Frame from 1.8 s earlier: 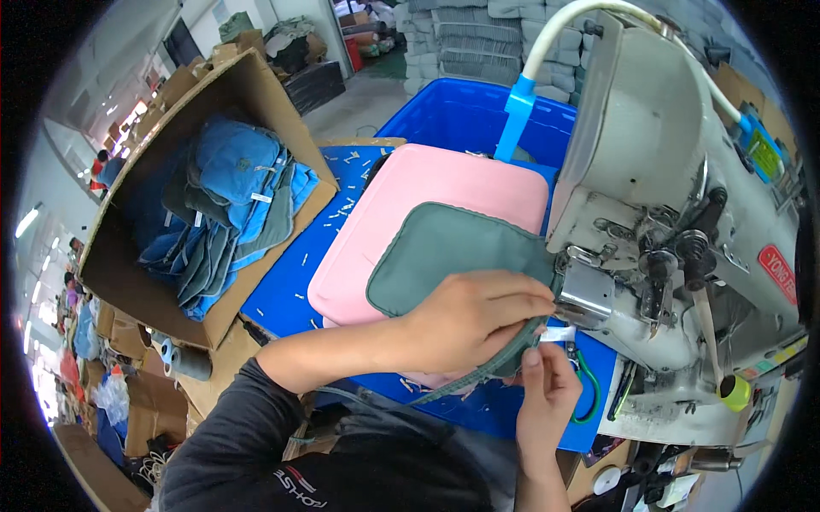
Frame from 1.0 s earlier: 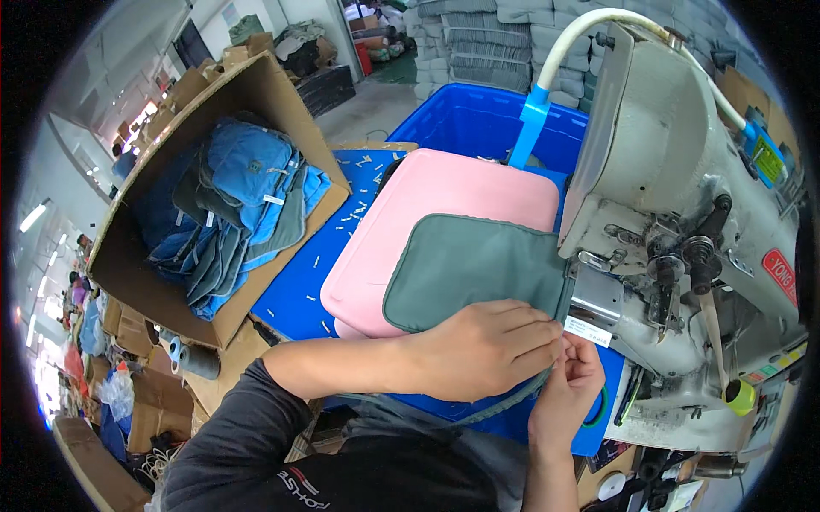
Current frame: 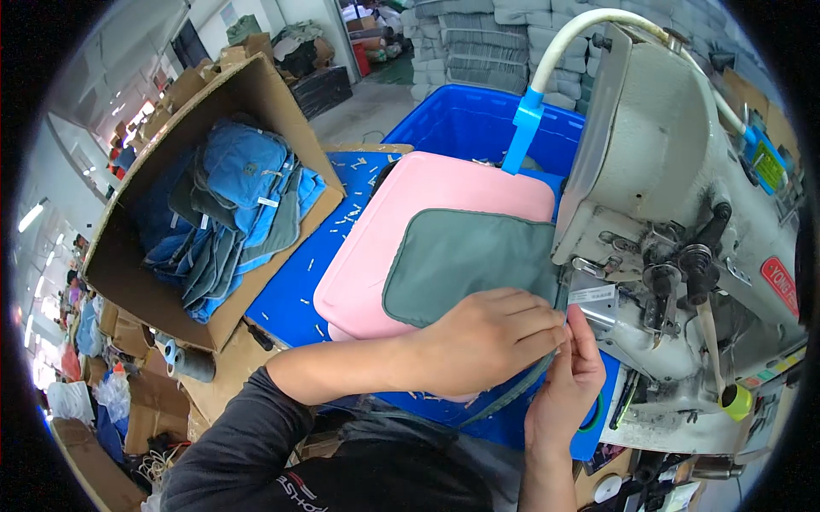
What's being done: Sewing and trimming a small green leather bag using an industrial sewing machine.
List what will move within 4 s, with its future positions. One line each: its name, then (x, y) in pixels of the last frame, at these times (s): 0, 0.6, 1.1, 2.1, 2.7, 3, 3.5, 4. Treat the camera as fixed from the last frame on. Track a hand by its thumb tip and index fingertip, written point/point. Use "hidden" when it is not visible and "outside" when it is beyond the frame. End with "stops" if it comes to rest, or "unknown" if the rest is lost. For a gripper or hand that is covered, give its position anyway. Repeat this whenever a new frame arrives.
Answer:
green fabric bag panel: (471, 270) (479, 258) (480, 249) (472, 260) (464, 299) (475, 323) (483, 322) (489, 326)
long green piping strip: (528, 380) (522, 369) (518, 360) (513, 356) (528, 359) (533, 357) (538, 345) (551, 351)
left hand: (536, 356)/(558, 335) (529, 343)/(556, 327) (526, 337)/(553, 322) (526, 326)/(551, 312) (521, 341)/(554, 316) (521, 344)/(558, 323) (517, 350)/(553, 323) (529, 361)/(552, 341)
right hand: (558, 333)/(571, 307) (540, 335)/(538, 331) (530, 331)/(529, 328) (534, 325)/(531, 337) (544, 325)/(538, 326) (550, 322)/(543, 329) (561, 328)/(549, 334) (543, 350)/(545, 335)

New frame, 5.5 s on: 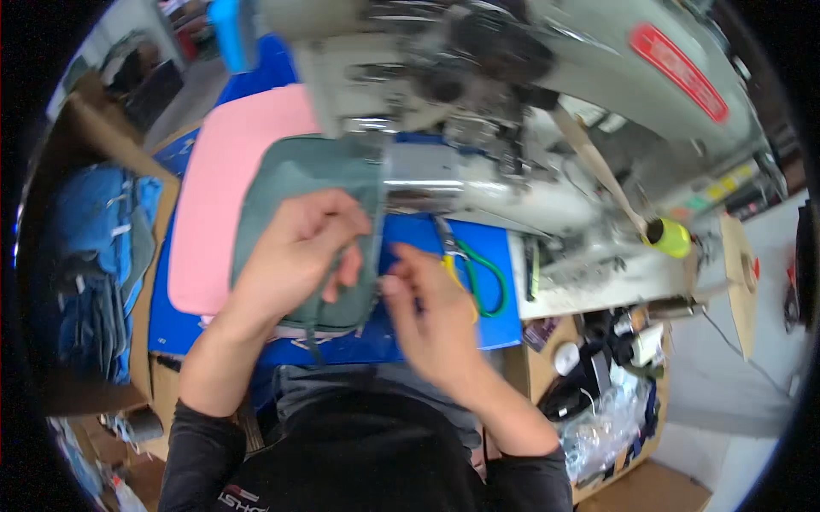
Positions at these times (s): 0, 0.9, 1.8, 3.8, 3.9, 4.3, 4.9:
scissors with green and yellow handles: (451, 250) (473, 296) (453, 291) (443, 324) (444, 324) (438, 318) (418, 318)
long green piping strip: (320, 294) (381, 227) (379, 230) (325, 312) (325, 312) (324, 313) (320, 317)
left hand: (363, 217)/(367, 233) (381, 234)/(385, 252) (379, 255)/(379, 269) (402, 209)/(405, 239) unknown
right hand: (393, 284)/(404, 251) (486, 343)/(498, 319) (453, 329)/(480, 311) (481, 347)/(435, 363) (481, 347)/(434, 365) (479, 338)/(428, 365) (465, 334)/(404, 363)

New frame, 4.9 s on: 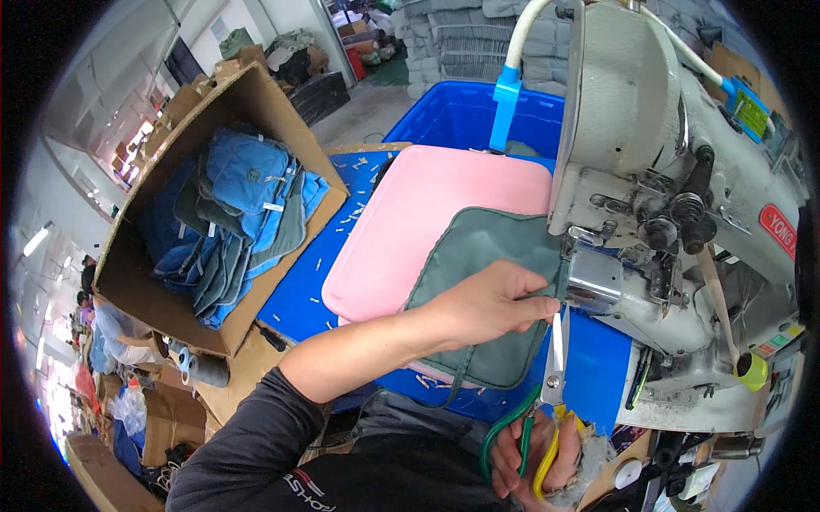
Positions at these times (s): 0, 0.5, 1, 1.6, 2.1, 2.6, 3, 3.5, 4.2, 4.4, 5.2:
scissors with green and yellow handles: (552, 389) (545, 389) (540, 387) (542, 383) (545, 377) (547, 377) (546, 376) (551, 377) (601, 366) (603, 364) (624, 336)
long green piping strip: (464, 364) (547, 313) (539, 292) (537, 297) (538, 295) (538, 281) (540, 293) (544, 286) (437, 351) (435, 351) hidden
left hand: (559, 309)/(545, 328) (550, 318)/(542, 298) (540, 308)/(535, 303) (544, 313)/(538, 310) (550, 317)/(542, 312) (538, 293)/(533, 283) (547, 306)/(545, 294) (540, 297)/(542, 279) (542, 286)/(548, 268) (544, 277)/(551, 255) (504, 398)/(531, 368)
right hand: (579, 414)/(518, 424) (559, 414)/(510, 424) (542, 417)/(502, 428) (548, 409)/(512, 425) (548, 401)/(520, 426) (554, 401)/(518, 419) (549, 402)/(527, 422) (555, 405)/(530, 420) (591, 402)/(613, 403) (597, 409)/(621, 398) (630, 376)/(646, 366)

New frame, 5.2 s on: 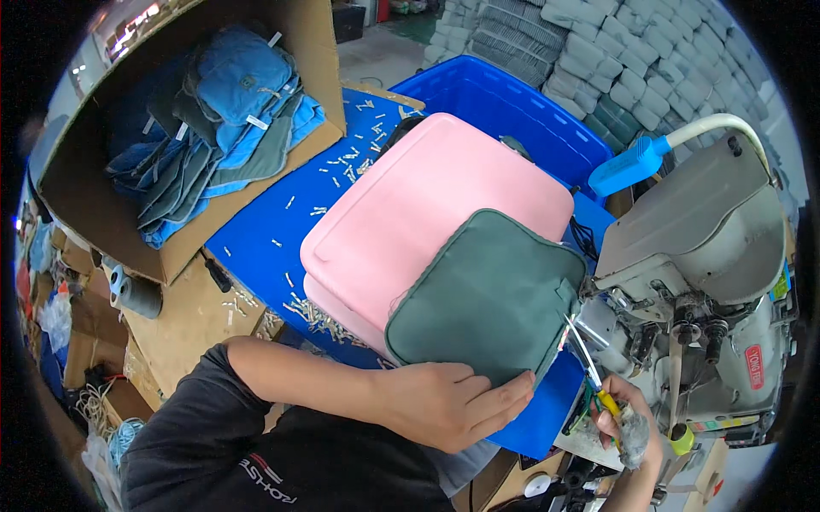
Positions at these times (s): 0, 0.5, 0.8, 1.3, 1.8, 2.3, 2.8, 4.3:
green fabric bag panel: (487, 301) (488, 302) (490, 304) (488, 316) (494, 315) (488, 318) stops
scissors with green and yellow handles: (597, 379) (596, 396) (537, 398) (570, 421) stops
long green piping strip: hidden hidden hidden (386, 370) (519, 324) (545, 299) (547, 307) (539, 299)
left hand: (482, 411)/(516, 389) (479, 408)/(510, 389) (478, 414)/(511, 396) (539, 311)/(551, 283) (542, 348)/(540, 335) (549, 328)/(564, 321) (560, 327)/(555, 314) (554, 324)/(530, 333)
right hand: (595, 415)/(601, 406) (568, 431)/(589, 427) (542, 426)/(557, 413) (550, 334)/(568, 324) (541, 361)/(555, 360) (543, 357)/(554, 351) (553, 346)/(555, 336) (554, 334)/(548, 332)

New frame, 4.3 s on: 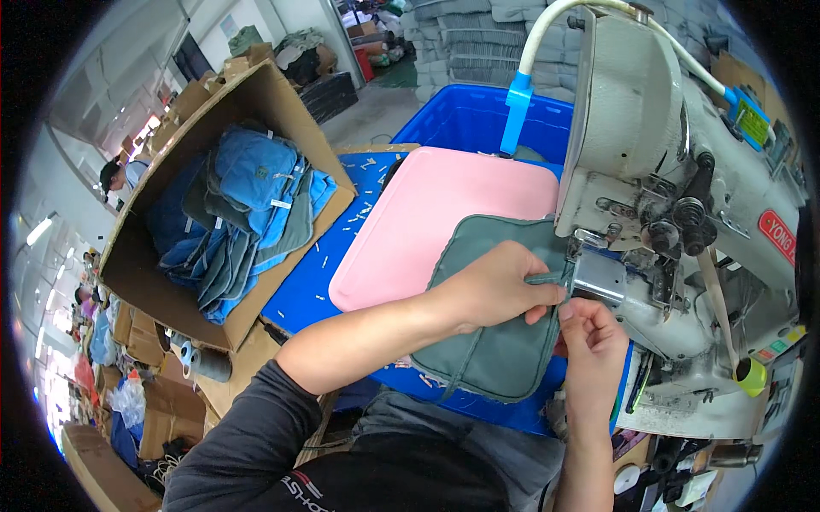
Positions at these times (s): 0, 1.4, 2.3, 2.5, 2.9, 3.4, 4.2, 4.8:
green fabric bag panel: (495, 305) (498, 305) (503, 305) (504, 298) (507, 278) (506, 264) (510, 247) (462, 268)
scissors with green and yellow handles: (561, 387) (561, 387) (561, 387) hidden hidden hidden (577, 374) (542, 342)
long green piping strip: (543, 278) (528, 306) (558, 339) (502, 354) (384, 373) hidden hidden hidden
left hand: (562, 296)/(541, 312) (529, 316)/(547, 293) (532, 335)/(535, 321) (543, 321)/(564, 296) (549, 311)/(569, 282) (542, 329)/(567, 299) (512, 336)/(542, 299) (453, 354)/(485, 323)
right hand: (566, 307)/(563, 307) (567, 311)/(565, 314) (555, 332)/(562, 309) (565, 319)/(569, 296) (574, 306)/(571, 291) (572, 306)/(569, 300) (576, 424)/(601, 389) (522, 390)/(560, 338)

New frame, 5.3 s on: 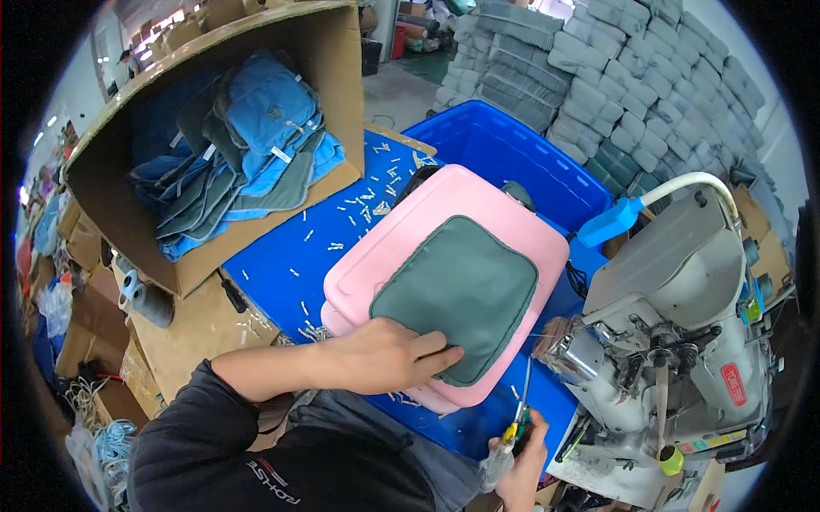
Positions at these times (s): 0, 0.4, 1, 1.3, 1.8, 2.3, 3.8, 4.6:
green fabric bag panel: (456, 298) (458, 307) (412, 385) (410, 387) (488, 83) hidden hidden hidden
scissors with green and yellow handles: (520, 413) (522, 402) (501, 456) (501, 456) (501, 456) (501, 456) hidden hidden
long green piping strip: hidden (335, 346) (312, 349) (294, 352) (382, 267) (505, 343) (510, 389) (483, 391)
blue fabric bag panel: (270, 106) (270, 106) (270, 106) (270, 106) (270, 106) (270, 106) (270, 106) (280, 158)
left hand: (422, 375)/(456, 350) (431, 291)/(420, 257) (405, 368)/(439, 340) (384, 326)/(391, 313) (492, 157)/(486, 174) (530, 315)/(533, 317) (412, 260)/(413, 246) (270, 111)/(271, 111)
right hand: (493, 441)/(530, 416) (518, 440)/(534, 423) (506, 386)/(525, 373) (533, 393)/(541, 399) (487, 418)/(497, 390) (487, 376)/(472, 380) (498, 407)/(497, 410) (483, 418)/(486, 414)

